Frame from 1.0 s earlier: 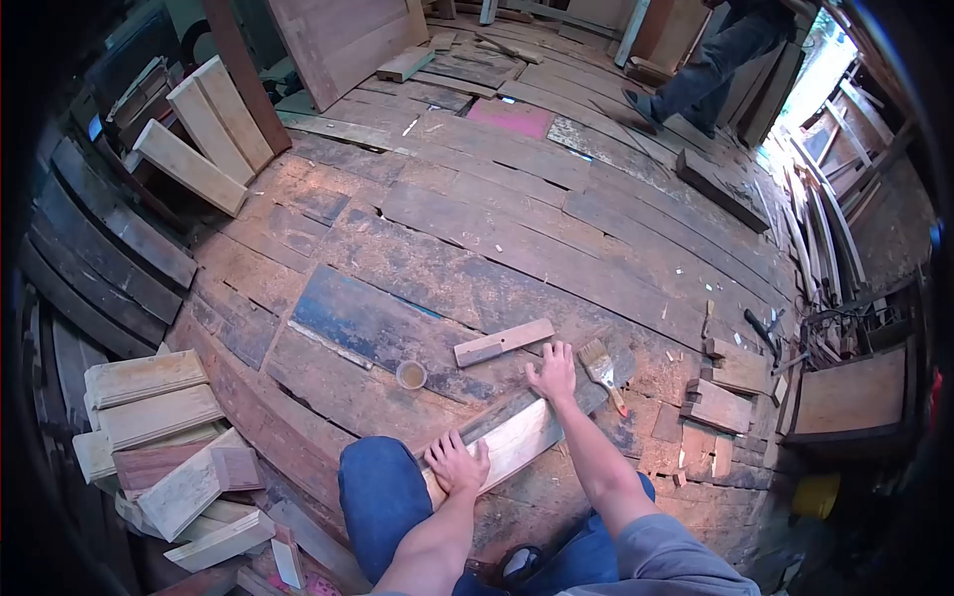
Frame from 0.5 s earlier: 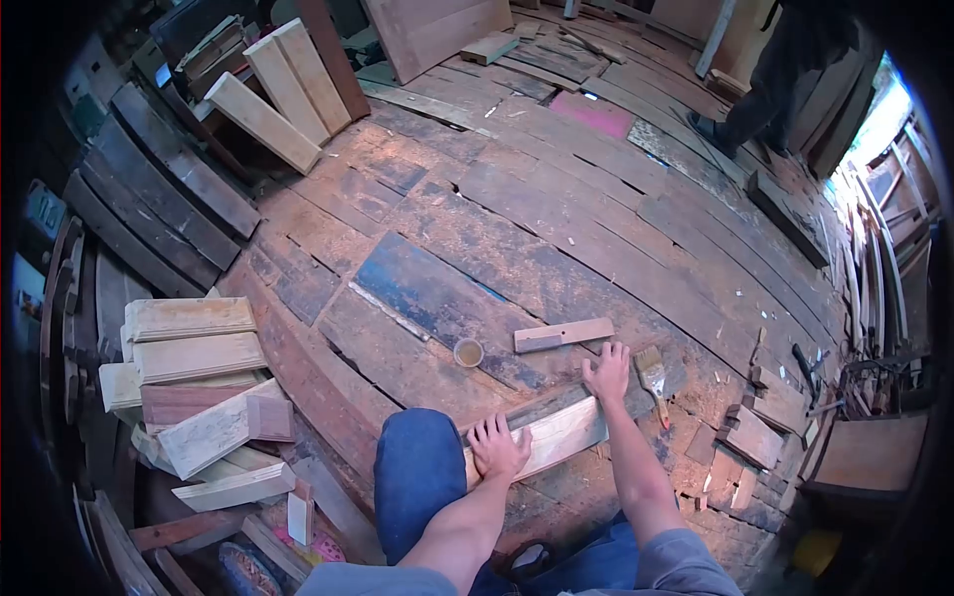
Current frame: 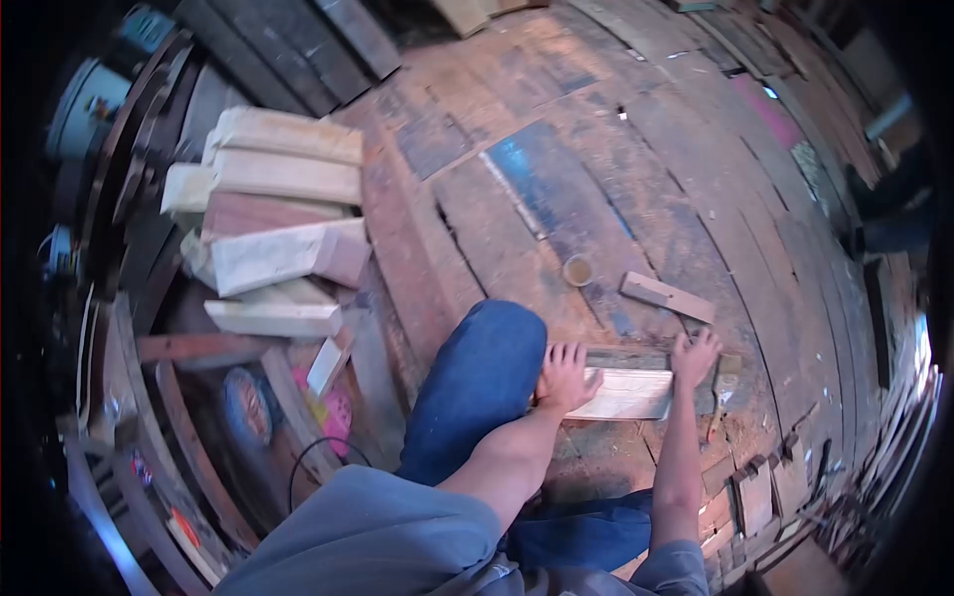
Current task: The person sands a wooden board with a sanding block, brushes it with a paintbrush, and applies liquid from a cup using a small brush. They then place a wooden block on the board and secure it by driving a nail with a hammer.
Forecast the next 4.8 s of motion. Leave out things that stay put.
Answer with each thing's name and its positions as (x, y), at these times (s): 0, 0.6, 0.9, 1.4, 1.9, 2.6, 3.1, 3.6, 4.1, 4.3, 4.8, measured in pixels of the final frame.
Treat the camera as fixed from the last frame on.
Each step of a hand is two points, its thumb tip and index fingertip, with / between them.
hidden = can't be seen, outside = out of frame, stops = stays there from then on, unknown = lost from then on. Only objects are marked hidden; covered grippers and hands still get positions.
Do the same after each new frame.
wide paintbrush with wooden handle: (724, 387) (724, 387) (724, 387) (724, 387) (724, 387) (724, 387) (724, 387) (724, 387) (726, 382) (733, 372) (682, 265)
left hand: (600, 369)/(581, 344) (598, 369)/(580, 344) (598, 369)/(579, 344) (597, 369)/(579, 345) (601, 371)/(581, 345) (576, 363)/(563, 346) (576, 366)/(561, 352) (576, 364)/(561, 348) (576, 363)/(561, 349) (576, 362)/(561, 347) (580, 373)/(561, 338)
right hand: (684, 335)/(697, 335) (681, 334)/(695, 333) (680, 335)/(693, 336) (681, 336)/(693, 336) (683, 336)/(701, 330) (682, 336)/(701, 332) (676, 335)/(692, 332) (730, 386)/(743, 389) (716, 394)/(732, 397) (726, 384)/(739, 387) (681, 284)/(682, 285)

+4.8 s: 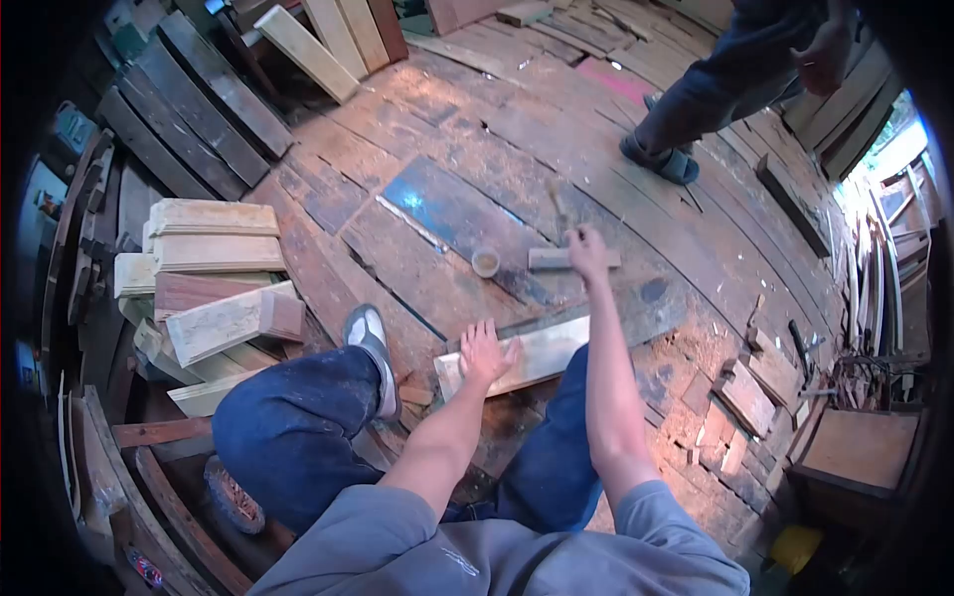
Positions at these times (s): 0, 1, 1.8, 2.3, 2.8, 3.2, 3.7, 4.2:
wide paintbrush with wooden handle: (563, 216) (527, 242) (601, 260) (595, 263) (606, 271) (606, 270) (594, 265) (586, 253)
small clear plastic cup: (484, 264) (484, 264) (482, 262) (497, 258) (515, 259) (520, 257) (519, 253) (537, 251)
left hand: (517, 341)/(489, 320) (488, 278)/(452, 252) (498, 274)/(475, 247) (512, 270)/(495, 244) (533, 273)/(514, 244) (539, 272)/(525, 243) (536, 265)/(521, 239) (560, 264)/(547, 237)
right hand: (568, 230)/(571, 232) (535, 253)/(539, 262) (609, 276)/(610, 283) (603, 276)/(604, 285) (615, 287)/(615, 294) (616, 286)/(617, 292) (603, 279)/(605, 285) (595, 268)/(598, 277)

